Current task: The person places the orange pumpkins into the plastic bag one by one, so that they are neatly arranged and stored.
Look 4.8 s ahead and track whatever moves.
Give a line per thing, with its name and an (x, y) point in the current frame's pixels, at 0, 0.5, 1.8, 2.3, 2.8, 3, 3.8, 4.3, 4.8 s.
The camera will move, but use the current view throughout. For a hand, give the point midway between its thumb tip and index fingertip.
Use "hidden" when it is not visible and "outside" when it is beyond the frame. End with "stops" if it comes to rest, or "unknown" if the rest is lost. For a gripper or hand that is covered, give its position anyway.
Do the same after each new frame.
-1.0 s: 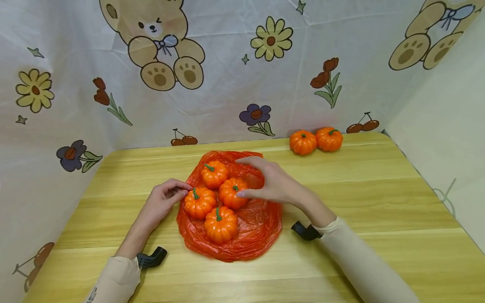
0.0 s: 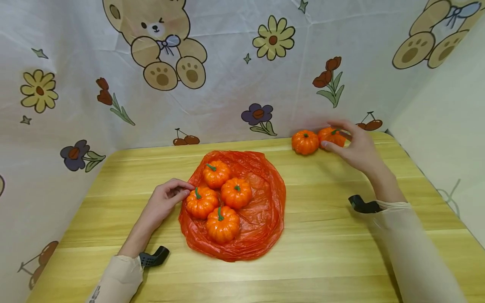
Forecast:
small orange pumpkin: (331, 138) (331, 138) (332, 139) (341, 143) (340, 148) (336, 147) (308, 147) (276, 154) (254, 157)
right hand: (329, 132) (348, 131) (336, 135) (344, 140) (344, 144) (341, 143) (310, 146) (279, 152) (256, 156)

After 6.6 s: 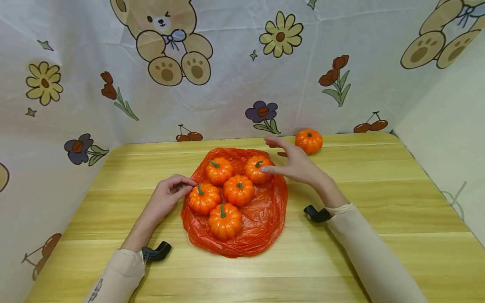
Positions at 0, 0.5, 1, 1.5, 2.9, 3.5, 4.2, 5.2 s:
small orange pumpkin: (308, 141) (308, 141) (308, 141) (308, 141) (308, 149) (310, 172) (289, 192) (264, 208)
right hand: (266, 154) (290, 137) (321, 127) (320, 134) (315, 147) (317, 172) (295, 193) (269, 209)

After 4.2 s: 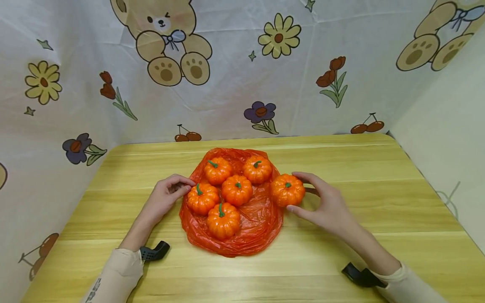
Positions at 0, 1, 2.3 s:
small orange pumpkin: (287, 191) (262, 207) (262, 209)
right hand: (293, 192) (267, 208) (316, 160)

